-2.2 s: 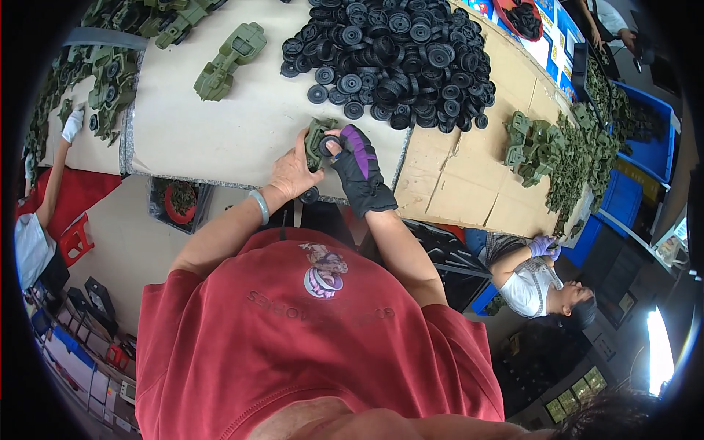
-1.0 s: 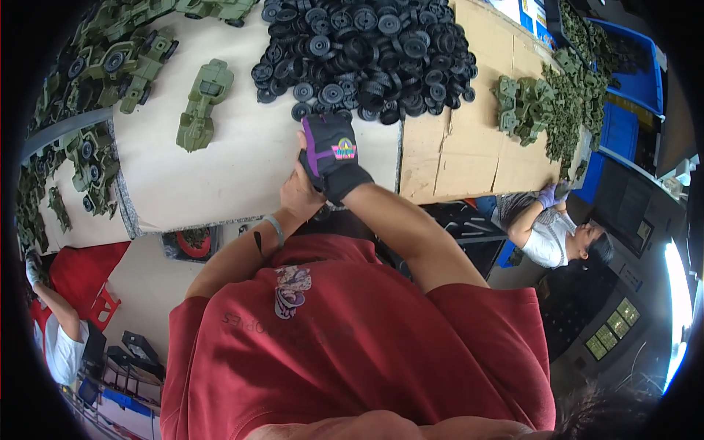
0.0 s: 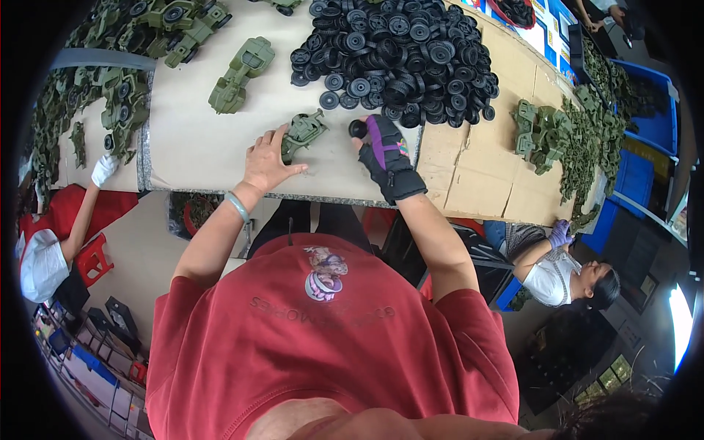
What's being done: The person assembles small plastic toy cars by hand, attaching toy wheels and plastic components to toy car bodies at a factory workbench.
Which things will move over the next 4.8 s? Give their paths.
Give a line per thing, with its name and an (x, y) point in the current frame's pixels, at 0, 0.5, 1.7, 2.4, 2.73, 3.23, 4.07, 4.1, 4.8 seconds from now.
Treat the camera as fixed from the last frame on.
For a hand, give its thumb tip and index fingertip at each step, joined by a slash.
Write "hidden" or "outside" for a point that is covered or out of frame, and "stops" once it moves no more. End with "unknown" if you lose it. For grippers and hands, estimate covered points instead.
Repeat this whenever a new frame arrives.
green toy car body: (299, 136) (329, 173) (323, 176) (314, 154) (321, 146) (324, 156) stops
black toy wheel: (357, 129) (348, 168) hidden (332, 175) (339, 174) (336, 188) hidden hidden hidden
black toy wheel: hidden hidden hidden (357, 88) (348, 107) (334, 136) hidden hidden hidden
left hand: (295, 159)/(284, 130) (304, 182)/(325, 158) (313, 184)/(318, 161) (298, 158)/(278, 123) (339, 160)/(294, 143) (335, 174)/(301, 134) (339, 178)/(302, 135) (340, 180)/(303, 136) (334, 175)/(300, 134)
right hand: (357, 141)/(361, 122) (350, 181)/(347, 156) (321, 158)/(325, 148) (365, 104)/(358, 83) (361, 93)/(357, 87) (338, 148)/(331, 126) (318, 119)/(312, 104) (316, 123)/(311, 107) (314, 110)/(313, 100)

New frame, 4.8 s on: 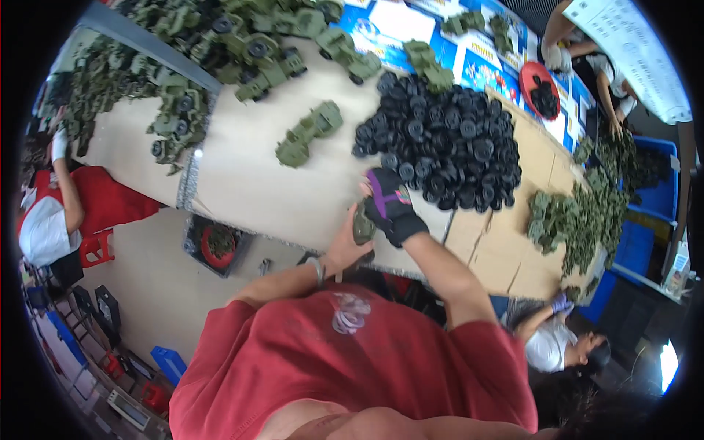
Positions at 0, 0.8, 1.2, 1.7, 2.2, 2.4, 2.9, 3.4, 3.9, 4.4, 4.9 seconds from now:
green toy car body: (539, 217) (539, 217) (538, 208) (407, 239) (394, 230) (396, 228) (393, 222) (394, 225) (384, 238) (382, 243) (371, 221)
black toy wheel: (509, 200) (509, 200) (509, 200) (509, 200) (504, 204) (505, 212) (419, 225) (417, 221) (403, 212) (389, 204) (376, 195)
left hand: (372, 243)/(347, 201) (313, 169)/(321, 155) (362, 251)/(371, 239) (410, 245)/(396, 213) (385, 233)/(384, 199) (379, 249)/(387, 209) (377, 244)/(388, 202) (382, 250)/(386, 205) (378, 265)/(375, 213) (381, 268)/(374, 218) (385, 235)/(358, 201)
right hand: (367, 184)/(368, 174) (514, 248)/(529, 247) (524, 222)/(536, 224) (461, 244)/(474, 234) (499, 210)/(504, 204) (498, 215)/(504, 210) (410, 234)/(421, 215) (410, 228)/(417, 210) (404, 204)/(405, 190) (392, 197)/(394, 190) (419, 188)/(428, 176)

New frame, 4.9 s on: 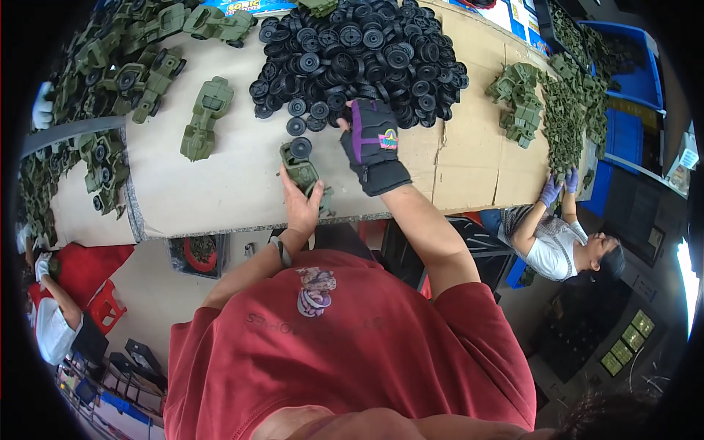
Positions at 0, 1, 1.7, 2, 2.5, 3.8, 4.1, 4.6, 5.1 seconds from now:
green toy car body: (304, 176) (327, 187) (325, 189) (327, 188) (329, 191) (296, 166) (309, 165) (316, 176) (320, 176)
black toy wheel: (345, 113) (362, 167) (339, 182) (338, 182) hidden hidden hidden hidden hidden
black toy wheel: hidden (380, 129) (380, 129) (380, 129) (380, 129) (380, 160) (377, 160) (336, 175) (335, 177)
left hand: (327, 185)/(287, 159) (307, 200)/(310, 175) (313, 200)/(313, 178) (315, 200)/(313, 179) (317, 197)/(318, 181) (291, 164)/(288, 151) (303, 193)/(293, 161) (309, 205)/(304, 169) (311, 205)/(306, 167)
right hand: (343, 123)/(348, 106) (366, 178)/(367, 158) (345, 194)/(343, 175) (344, 180)/(341, 159) (323, 178)/(321, 167) (376, 181)/(377, 169) (378, 175)/(379, 159) (341, 188)/(334, 165) (337, 193)/(332, 168)

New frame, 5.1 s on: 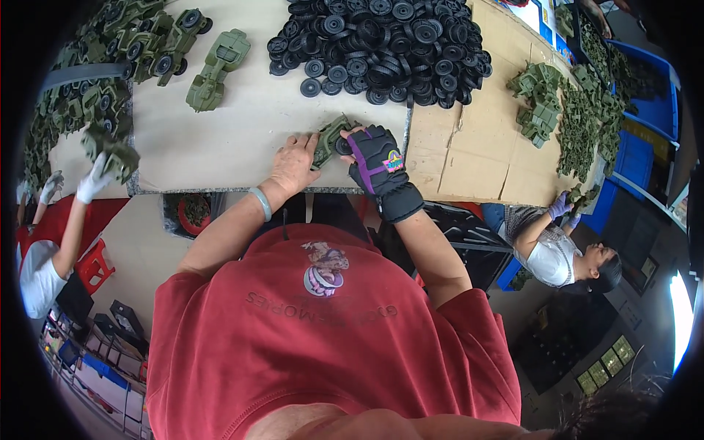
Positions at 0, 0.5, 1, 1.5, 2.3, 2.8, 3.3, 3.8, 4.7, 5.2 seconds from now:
green toy car body: (327, 144) (317, 160) (319, 165) (289, 152) (305, 150) (307, 152) (306, 158) (310, 159) (132, 5) (132, 5)
black toy wheel: (343, 145) (320, 140) (300, 136) (281, 133) (285, 127) (285, 130) (285, 139) hidden hidden hidden
black toy wheel: (310, 87) (310, 87) (310, 87) (310, 86) (329, 157) (330, 153) hidden hidden hidden hidden
left hand: (314, 172)/(313, 133) (320, 174)/(314, 141) (321, 180)/(313, 145) (312, 161)/(295, 153) (287, 156)/(300, 128) (290, 160)/(300, 128) (297, 167)/(299, 143) (300, 169)/(301, 147) (155, 37)/(144, 20) (252, 175)/(259, 153)
right hand: (343, 161)/(341, 135) (321, 133)/(317, 117) (312, 143)/(310, 131) (317, 94)/(310, 86) (332, 171)/(327, 147) (333, 167)/(328, 142) (328, 133)/(326, 121) (320, 146)/(316, 133) (444, 154)/(463, 141) (537, 75)/(558, 73)

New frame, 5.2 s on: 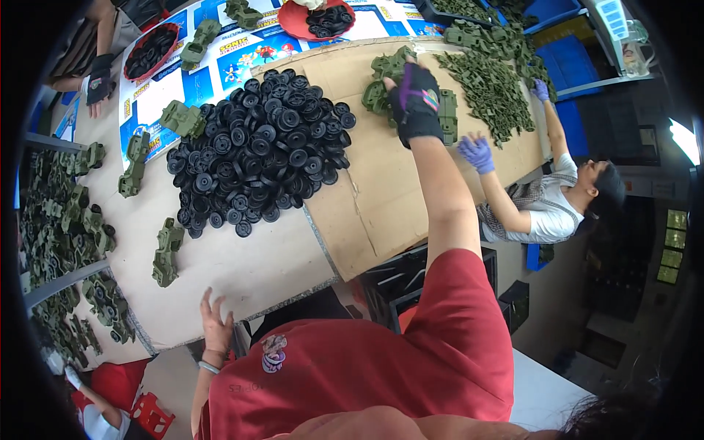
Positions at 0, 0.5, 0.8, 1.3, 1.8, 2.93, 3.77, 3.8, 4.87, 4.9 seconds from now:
green toy car body: (398, 93) (405, 124) (297, 250) (249, 272) (255, 269) (269, 268) (272, 272) (271, 272) (278, 280) (278, 281)
black toy wheel: hidden hidden hidden hidden (284, 250) (280, 257) (269, 258) (269, 259) hidden hidden
left hand: (226, 314)/(221, 297) (261, 297)/(256, 279) (308, 278)/(276, 239) (254, 285)/(235, 259) (254, 288)/(240, 263) (283, 291)/(248, 255) (285, 289)/(248, 257) (285, 289)/(248, 257) (294, 289)/(259, 263) (294, 288)/(257, 262)
right hand: (396, 83)/(414, 63) (404, 110)/(410, 86) (299, 242)/(303, 218) (279, 213)/(275, 200) (291, 259)/(286, 246) (278, 254)/(278, 249) (269, 255)/(270, 248) (269, 256)/(269, 248) (238, 253)/(242, 246) (238, 245)/(244, 240)

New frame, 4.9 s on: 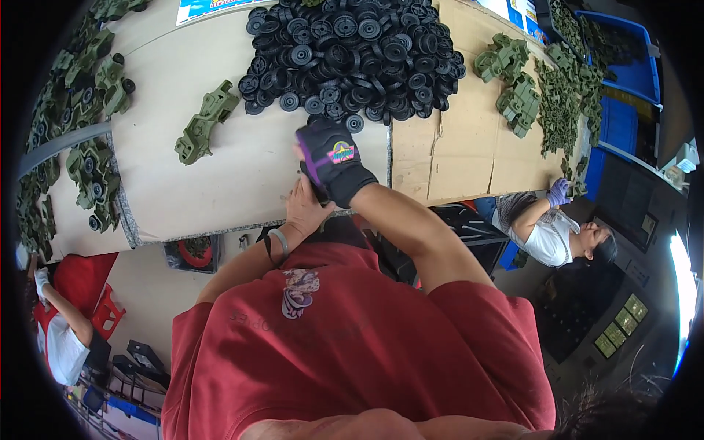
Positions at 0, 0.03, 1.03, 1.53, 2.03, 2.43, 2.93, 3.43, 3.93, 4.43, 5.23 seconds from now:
green toy car body: (317, 189) (317, 190) (313, 178) (320, 177) (325, 190) (324, 193) (324, 191) (294, 177) (304, 174) (306, 174) (304, 192)
black toy wheel: hidden hidden (287, 144) (280, 159) (281, 174) (285, 177) (285, 175) hidden hidden hidden hidden
black toy wheel: hidden hidden (350, 132) (340, 177) (342, 184) hidden hidden hidden hidden hidden hidden
black toy wheel: hidden hidden hidden (349, 122) (349, 122) (349, 122) (349, 122) (348, 120) (346, 137) (317, 176) hidden
left hand: (330, 203)/(302, 165) (331, 202)/(301, 163) (291, 177)/(318, 155) (303, 189)/(315, 160) (303, 194)/(310, 176) (310, 191)/(314, 178) (310, 196)/(317, 175) (287, 181)/(285, 174) (309, 205)/(288, 176) (313, 204)/(290, 178) (318, 209)/(297, 177)
right hand: (300, 147)/(307, 141) (304, 139)/(311, 135) (352, 149)/(355, 128) (342, 188)/(338, 166) (336, 183)/(341, 161) (325, 179)/(322, 169) (322, 180)/(318, 170) (345, 135)/(350, 119) (344, 145)/(347, 129) (323, 187)/(315, 164) (284, 163)/(288, 153)

